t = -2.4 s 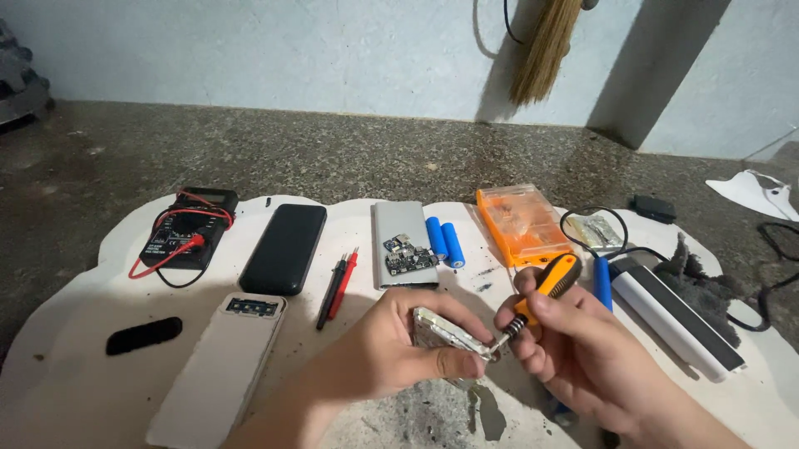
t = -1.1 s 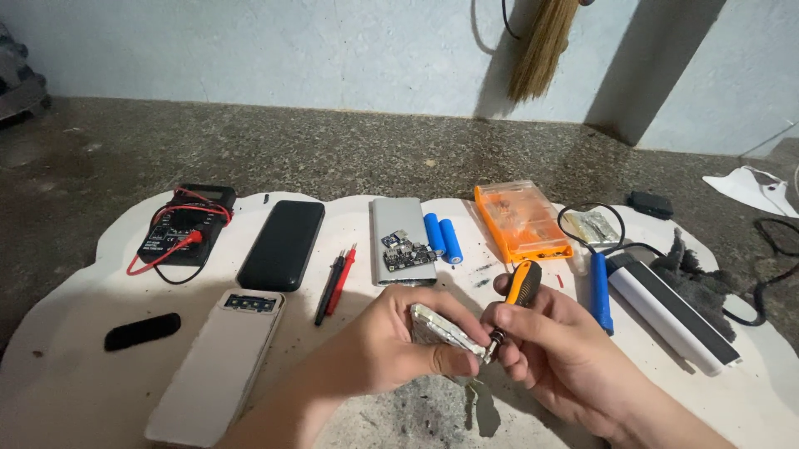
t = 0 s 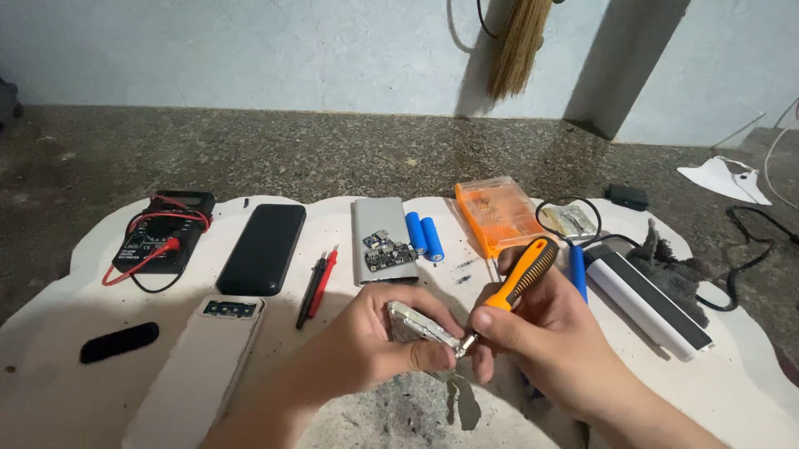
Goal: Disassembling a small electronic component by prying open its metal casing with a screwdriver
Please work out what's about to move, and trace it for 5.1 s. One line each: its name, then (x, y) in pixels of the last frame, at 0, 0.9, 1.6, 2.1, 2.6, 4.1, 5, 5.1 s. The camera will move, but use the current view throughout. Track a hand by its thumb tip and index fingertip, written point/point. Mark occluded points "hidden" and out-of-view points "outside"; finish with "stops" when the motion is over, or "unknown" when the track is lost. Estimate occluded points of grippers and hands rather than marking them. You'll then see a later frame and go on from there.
orange and black screwdriver: (509, 291) (532, 289) (511, 286) (542, 316) (521, 290) (527, 275) (519, 281) (526, 282)
left hand: (456, 359)/(458, 338) (453, 360)/(456, 336) (455, 355)/(455, 338) (453, 351)/(453, 334) (460, 375)/(453, 343) (453, 355)/(445, 331) (460, 364)/(454, 335) (456, 364)/(455, 335)
right hand: (478, 319)/(498, 280) (479, 332)/(516, 286) (479, 319)/(497, 280) (475, 349)/(533, 301) (479, 324)/(508, 279) (508, 293)/(515, 259) (497, 298)/(506, 268) (499, 308)/(514, 276)

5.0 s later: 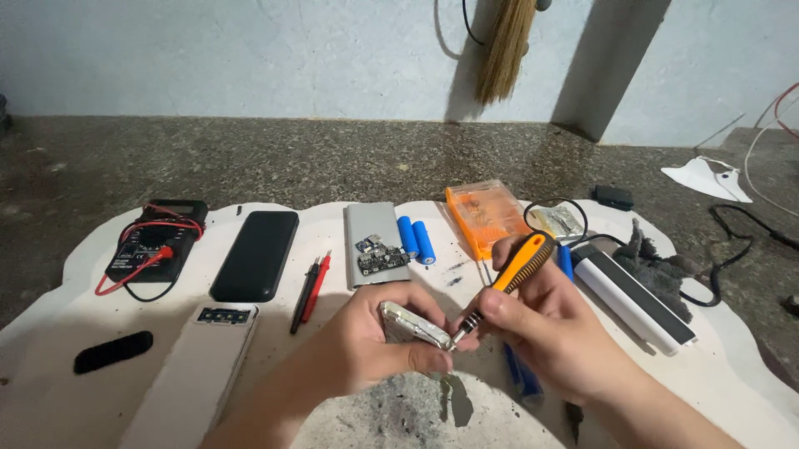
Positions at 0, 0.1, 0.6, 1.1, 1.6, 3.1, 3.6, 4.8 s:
orange and black screwdriver: (507, 282) (513, 283) (523, 308) (520, 302) (518, 285) (508, 270) (512, 270) (518, 276)
flat silver battery cell: (413, 331) (412, 332) (422, 360) (426, 358) (425, 346) (420, 328) stops
left hand: (451, 364)/(445, 336) (447, 365)/(446, 336) (457, 415)/(456, 374) (462, 407)/(455, 371) (459, 375)/(459, 348) (455, 353)/(450, 321) (455, 359)/(458, 328) (450, 355)/(453, 329)
right hand: (486, 299)/(494, 269) (488, 308)/(502, 277) (498, 349)/(515, 304) (493, 330)/(511, 296) (498, 305)/(500, 276) (483, 287)/(483, 272) (487, 285)/(491, 268) (501, 304)/(511, 266)

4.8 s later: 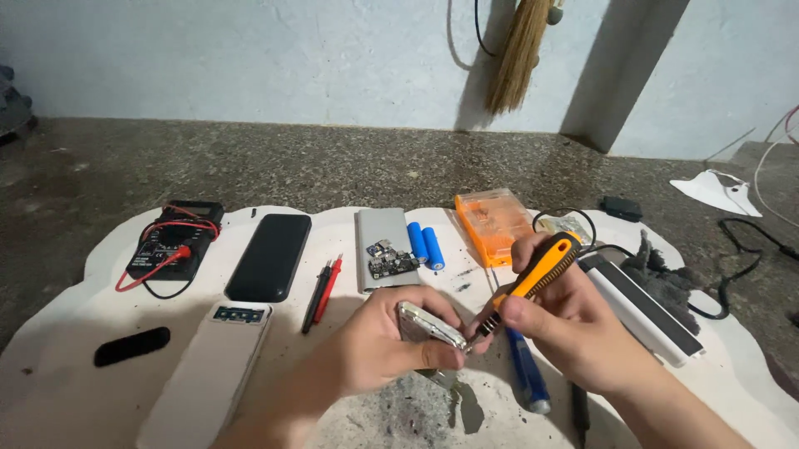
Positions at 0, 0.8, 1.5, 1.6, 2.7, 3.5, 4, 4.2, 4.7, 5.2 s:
orange and black screwdriver: (527, 282) (520, 273) (511, 273) (509, 274) (496, 263) (510, 269) (518, 270) (520, 269) (517, 268) (504, 269)
flat silver battery cell: (431, 332) (433, 329) (433, 328) (433, 329) (441, 324) (439, 320) (442, 321) (440, 325) (440, 333) (437, 348)
left hand: (460, 357)/(462, 332) (464, 353)/(460, 330) (465, 355)/(451, 329) (465, 353)/(452, 328) (471, 354)/(472, 324) (464, 342)/(452, 322) (466, 335)/(465, 315) (465, 333)/(459, 313) (459, 325)/(464, 304) (440, 323)/(447, 302)
right hand: (510, 309)/(520, 272) (489, 287)/(478, 259) (487, 283)/(481, 249) (483, 283)/(479, 253) (469, 268)/(465, 266) (492, 275)/(489, 278) (503, 280)/(503, 271) (508, 278)/(505, 265) (512, 268)/(507, 249) (499, 269)/(477, 284)

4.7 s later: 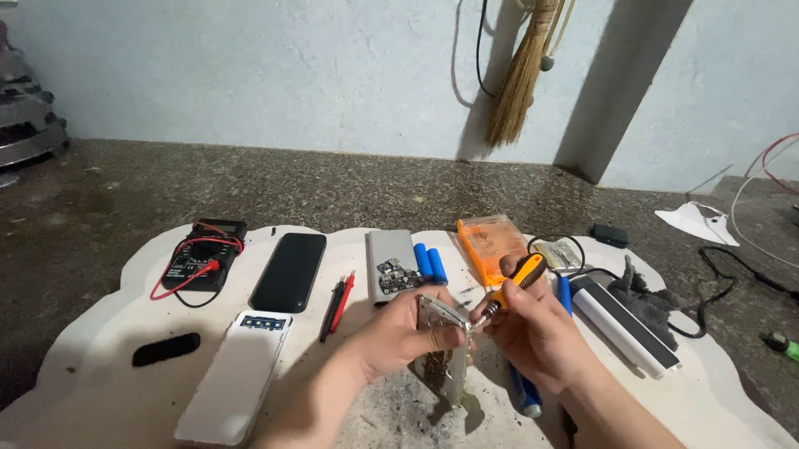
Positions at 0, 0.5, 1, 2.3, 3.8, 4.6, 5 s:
orange and black screwdriver: (512, 288) (500, 289) (493, 292) (490, 294) (479, 372) (508, 346) (482, 366)
flat silver battery cell: (444, 344) (441, 358) (441, 363) (438, 364) (415, 359) (416, 354) (420, 350)
left hand: (461, 337)/(465, 320) (444, 335)/(450, 318) (440, 338)/(455, 325) (439, 335)/(459, 328) (431, 315)/(432, 313) (433, 307)/(415, 315) (426, 302)/(415, 316)
right hand: (507, 289)/(503, 272) (495, 289)/(477, 302) (489, 289)/(481, 285) (488, 293)/(470, 304) (447, 369)/(486, 379) (473, 323)/(506, 337) (451, 336)/(477, 363)

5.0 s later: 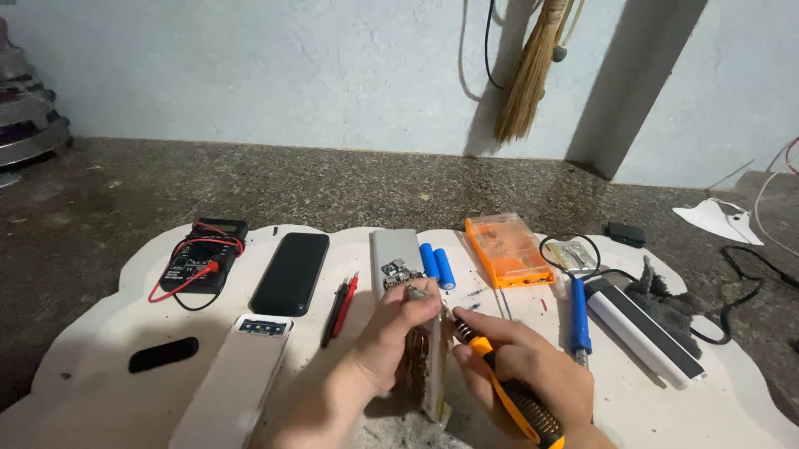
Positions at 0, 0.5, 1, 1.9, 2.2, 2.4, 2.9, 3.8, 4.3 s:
orange and black screwdriver: (498, 377) (515, 358) (506, 326) (504, 332) (499, 337) (495, 335) (486, 343) (496, 335) (496, 334)
flat silver battery cell: (429, 355) (420, 357) (415, 360) (425, 372) (423, 374) (423, 375) (419, 378) (422, 379) (426, 375)
left hand: (436, 306)/(424, 319) (433, 307)/(412, 320) (429, 312)/(412, 322) (443, 318)/(428, 346) (446, 328)/(427, 349) (451, 329)/(433, 355) (446, 329)/(437, 362) (453, 322)/(431, 352) (452, 326)/(434, 354)
right hand: (464, 343)/(492, 373) (477, 334)/(510, 359) (477, 310)/(498, 316) (478, 329)/(495, 326) (479, 333)/(494, 330) (477, 335)/(491, 329) (461, 347)/(479, 338) (468, 333)/(487, 332) (474, 325)/(492, 328)

